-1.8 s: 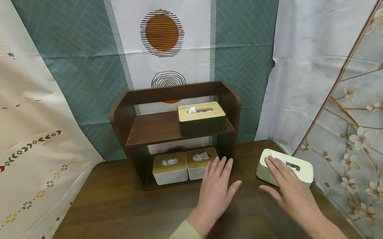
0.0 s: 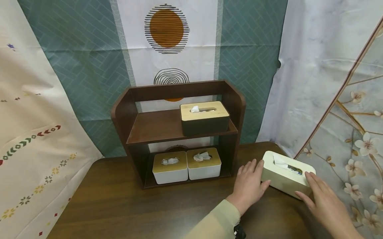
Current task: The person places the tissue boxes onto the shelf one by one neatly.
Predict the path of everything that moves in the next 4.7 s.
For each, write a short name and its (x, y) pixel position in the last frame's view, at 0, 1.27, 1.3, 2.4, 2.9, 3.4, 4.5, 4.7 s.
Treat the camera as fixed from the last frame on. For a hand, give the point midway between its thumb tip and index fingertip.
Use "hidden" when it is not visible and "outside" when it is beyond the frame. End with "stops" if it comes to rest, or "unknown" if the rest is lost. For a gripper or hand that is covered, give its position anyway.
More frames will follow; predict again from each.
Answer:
cream plastic tissue box: (287, 174) (285, 175) (285, 175) (283, 178) (281, 175) (273, 176) (241, 180) (233, 180)
left hand: (265, 171) (264, 176) (264, 176) (260, 174) (259, 172) (252, 175) (217, 183) (210, 184)
right hand: (300, 181) (301, 185) (301, 185) (300, 183) (300, 182) (296, 182) (263, 186) (256, 186)

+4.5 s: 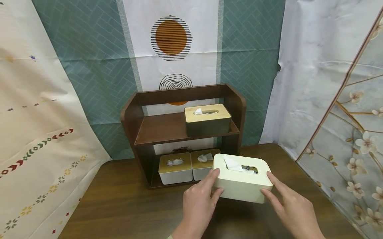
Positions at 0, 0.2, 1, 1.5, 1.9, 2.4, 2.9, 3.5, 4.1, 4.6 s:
cream plastic tissue box: (242, 177) (235, 177) (199, 176) (179, 173) (163, 163) (155, 147) (156, 138) (158, 130) (159, 126) (159, 124)
left hand: (220, 181) (213, 182) (176, 186) (154, 182) (135, 177) (128, 161) (130, 149) (133, 136) stops
right hand: (264, 183) (257, 184) (221, 178) (202, 172) (188, 160) (180, 143) (176, 133) (177, 126) (183, 128) (182, 128)

